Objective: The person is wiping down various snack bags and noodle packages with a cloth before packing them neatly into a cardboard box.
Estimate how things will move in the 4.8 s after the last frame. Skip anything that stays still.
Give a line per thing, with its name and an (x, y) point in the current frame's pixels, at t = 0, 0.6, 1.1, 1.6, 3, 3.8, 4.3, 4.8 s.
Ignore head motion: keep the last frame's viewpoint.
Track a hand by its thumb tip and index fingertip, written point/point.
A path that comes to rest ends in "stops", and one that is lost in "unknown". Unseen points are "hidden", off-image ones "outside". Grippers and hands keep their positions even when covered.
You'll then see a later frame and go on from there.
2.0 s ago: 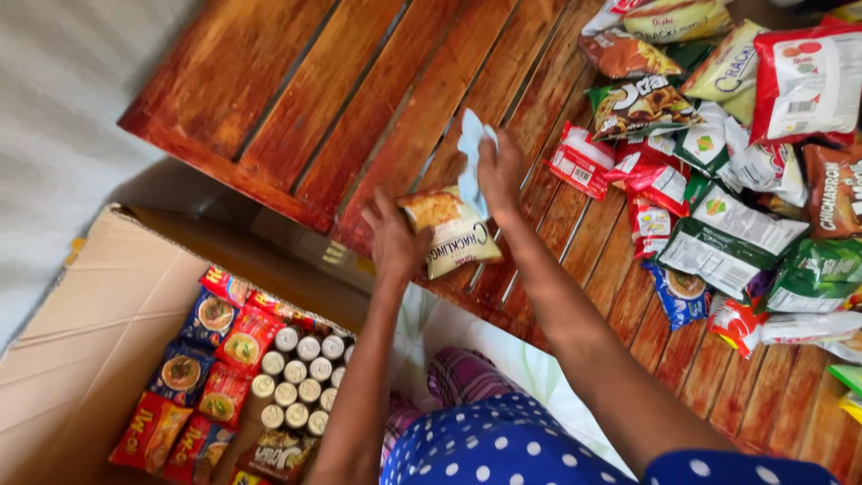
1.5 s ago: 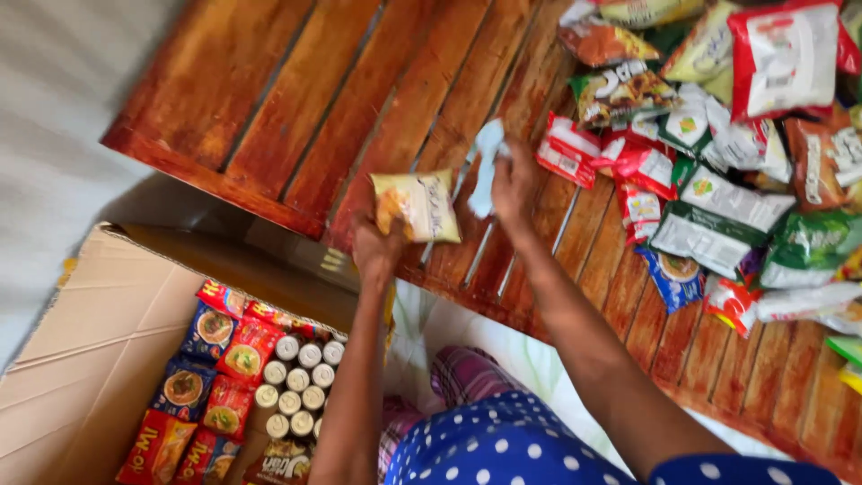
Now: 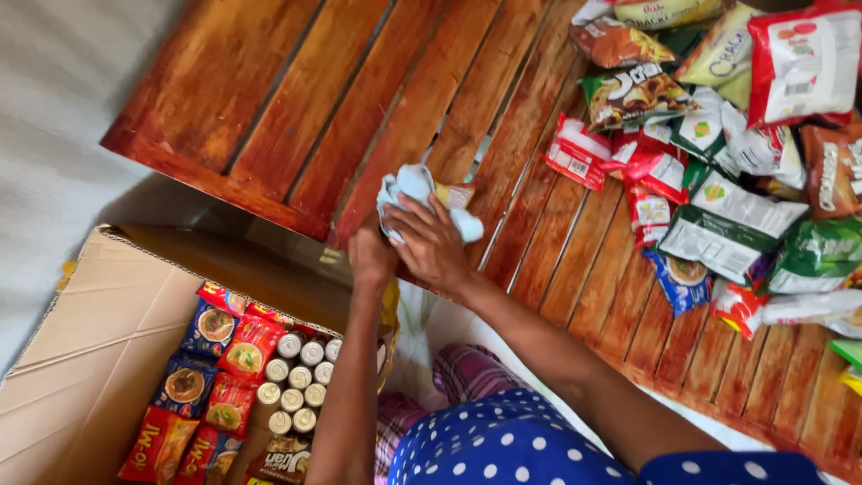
yellow Cracklings snack bag: (444, 202) (409, 209) (417, 198) (408, 219) (382, 185) (327, 171) (322, 187) (107, 340)
light blue cloth: (420, 202) (517, 111) (609, 139) stops
left hand: (396, 228)/(388, 211) (399, 235)/(387, 214) (415, 219)/(368, 194) (370, 186)/(382, 190) (296, 175)/(317, 185) (372, 261)/(349, 253) (247, 247)/(238, 217) (45, 431)/(64, 423)
right hand: (397, 236)/(388, 219) (527, 108)/(539, 82) (444, 149)/(437, 153) (433, 169)/(435, 185) (442, 124)/(436, 145) (442, 97)/(367, 175) (378, 124)/(343, 84) (123, 263)/(171, 266)

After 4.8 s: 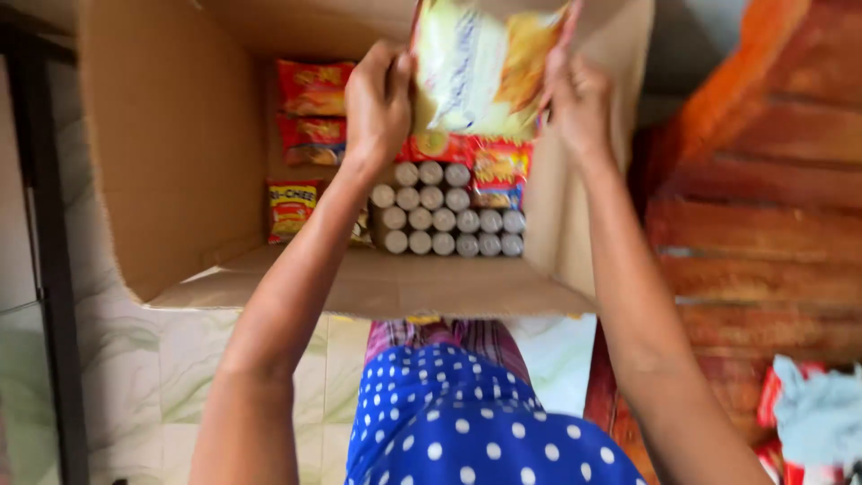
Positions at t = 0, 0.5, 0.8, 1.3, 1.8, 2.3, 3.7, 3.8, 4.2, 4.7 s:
yellow Cracklings snack bag: (488, 70) (238, 171) (261, 203) (299, 210) (267, 195) (255, 204) (250, 200) stops
brown Mang Juan snack bag: (358, 226) (358, 226) (358, 226) (358, 226) (358, 226) (313, 212) (292, 174) (284, 181) (287, 185) (294, 192)
left hand: (405, 55)/(404, 65) (274, 189)/(276, 183) (295, 228)/(286, 218) (311, 235)/(311, 236) (293, 216)/(297, 214) (296, 216)/(298, 213) (300, 222)/(309, 218) (305, 224)/(313, 217) (298, 228)/(306, 219) (301, 227)/(307, 225)
right hand: (558, 56)/(549, 91) (353, 160)/(355, 169) (355, 215)/(354, 210) (369, 238)/(366, 241) (335, 252)/(339, 254) (324, 260)/(319, 257) (339, 196)/(334, 188) (328, 197)/(322, 189) (330, 198)/(324, 178) (327, 204)/(337, 204)

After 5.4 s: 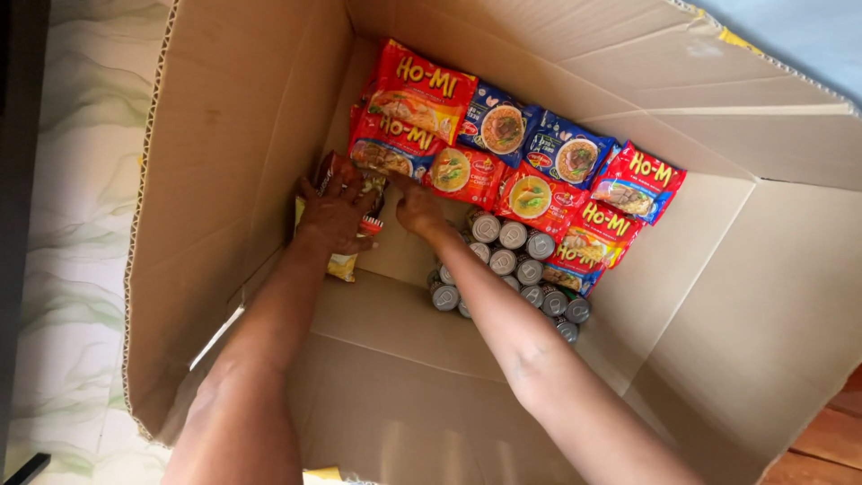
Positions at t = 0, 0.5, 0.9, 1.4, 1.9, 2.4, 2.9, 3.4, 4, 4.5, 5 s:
yellow Cracklings snack bag: (337, 256) (351, 296) (351, 296) (351, 296) hidden hidden hidden hidden hidden hidden hidden
brown Mang Juan snack bag: (350, 193) (364, 211) (371, 196) (315, 187) stops
left hand: (376, 248)/(374, 190) (371, 262)/(377, 179) (341, 263)/(379, 170) (749, 304)/outside outside outside outside (799, 474)/(761, 437) (681, 405)/(677, 400) (718, 449)/(713, 434) outside
right hand: (403, 203)/(390, 170) (435, 218)/(428, 207) (510, 233)/(502, 216) (795, 303)/(856, 247) outside outside outside outside outside (797, 483)/(794, 462) outside

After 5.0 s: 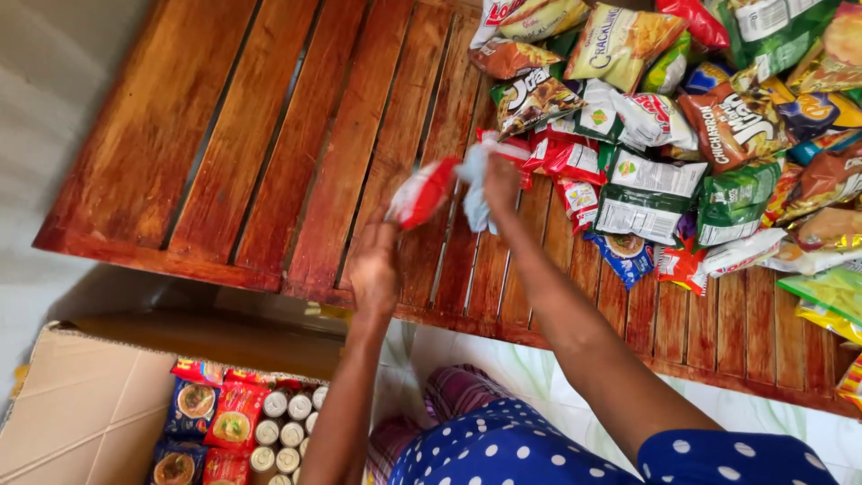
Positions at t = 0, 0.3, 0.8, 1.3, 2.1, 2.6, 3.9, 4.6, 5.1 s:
light blue cloth: (475, 186) (433, 215) (444, 201) (430, 205) (455, 155) (385, 198) (540, 185) stops
red Oishi prawn crackers bag: (423, 193) (418, 206) (429, 223) (435, 243) (396, 209) (338, 197) (396, 191) (251, 323) outside
left hand: (401, 232)/(385, 212) (415, 260)/(424, 228) (424, 219)/(400, 200) (441, 249)/(421, 229) (421, 226)/(376, 203) (361, 199)/(351, 187) (395, 202)/(378, 178) (265, 291)/(188, 251) outside
right hand: (491, 151)/(483, 161) (431, 198)/(423, 189) (436, 176)/(439, 162) (415, 183)/(435, 191) (451, 126)/(452, 132) (384, 236)/(378, 197) (475, 202)/(448, 188) (362, 236)/(348, 184) (126, 434)/(99, 415)

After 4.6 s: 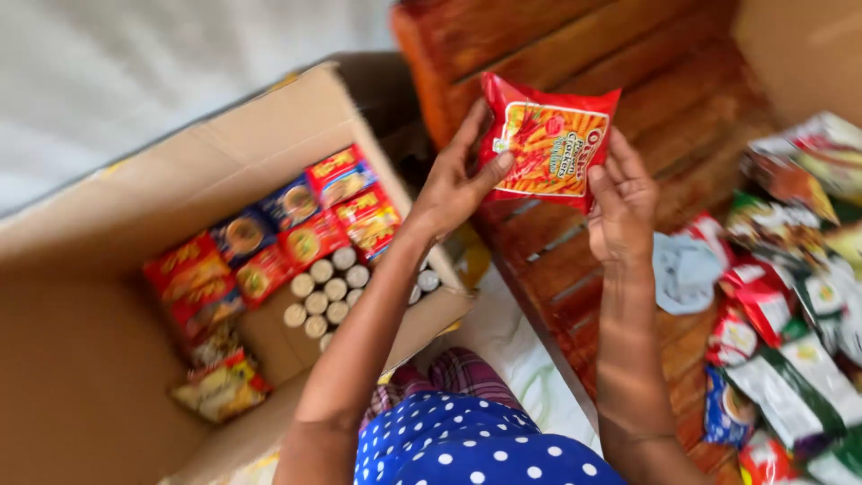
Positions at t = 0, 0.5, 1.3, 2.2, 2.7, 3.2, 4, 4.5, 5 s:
light blue cloth: (686, 271) (686, 271) (686, 271) (686, 271) (686, 271) (686, 271) (686, 271) (686, 271) (612, 242)
red Oishi prawn crackers bag: (547, 144) (212, 245) (258, 346) (284, 336) (289, 336) (277, 358) stops
green Mang Juan snack bag: (777, 229) (777, 229) (777, 229) (777, 229) (777, 229) (777, 229) (777, 229) (722, 182) (610, 178)
left hand: (507, 155)/(478, 97) (200, 239)/(214, 232) (262, 320)/(265, 317) (286, 323)/(290, 321) (285, 324)/(291, 327) (268, 316)/(268, 313) (526, 196)/(544, 158) (560, 233)/(574, 212) (538, 200)/(531, 196)
right hand: (593, 166)/(606, 127) (314, 197)/(307, 173) (306, 360)/(308, 349) (311, 332)/(308, 324) (310, 360)/(303, 346) (283, 334)/(285, 328) (611, 165)/(620, 145) (697, 211)/(693, 202) (621, 219)/(639, 196)

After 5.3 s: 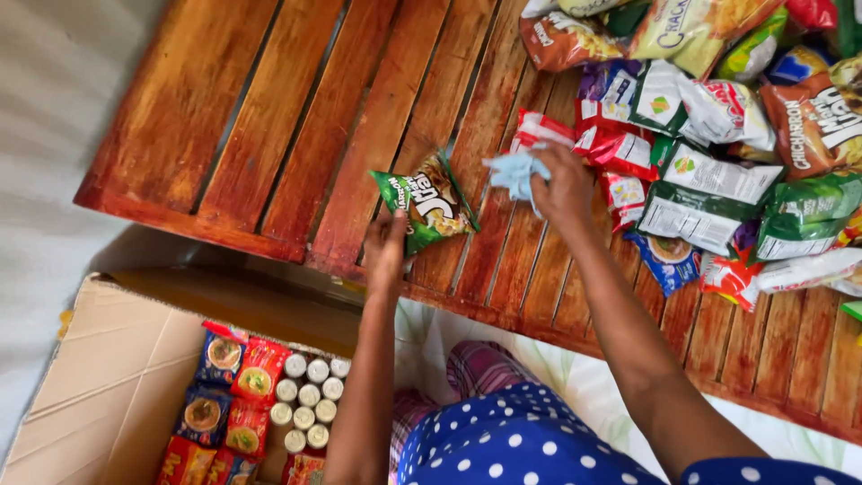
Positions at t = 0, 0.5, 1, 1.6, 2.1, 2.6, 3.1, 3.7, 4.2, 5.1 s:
light blue cloth: (517, 174) (414, 189) (385, 198) (438, 250) (464, 187) (428, 200) (440, 194) (428, 234) (417, 241) (406, 237)
green Mang Juan snack bag: (426, 202) (421, 222) (414, 232) (407, 214) (427, 236) (429, 255) (421, 246) (414, 252) (419, 275) hidden
left hand: (391, 215)/(382, 216) (413, 231)/(401, 223) (400, 238)/(392, 234) (395, 229)/(394, 224) (426, 277)/(424, 254) (416, 253)/(395, 237) (404, 231)/(403, 232) (372, 235)/(364, 224) (421, 261)/(384, 243) (394, 258)/(388, 247)
right hand: (535, 171)/(527, 148) (412, 183)/(406, 166) (373, 196)/(365, 188) (449, 245)/(448, 220) (481, 180)/(476, 152) (402, 214)/(399, 201) (436, 212)/(428, 194) (440, 244)/(426, 230) (417, 252)/(405, 208) (376, 259)/(372, 230)

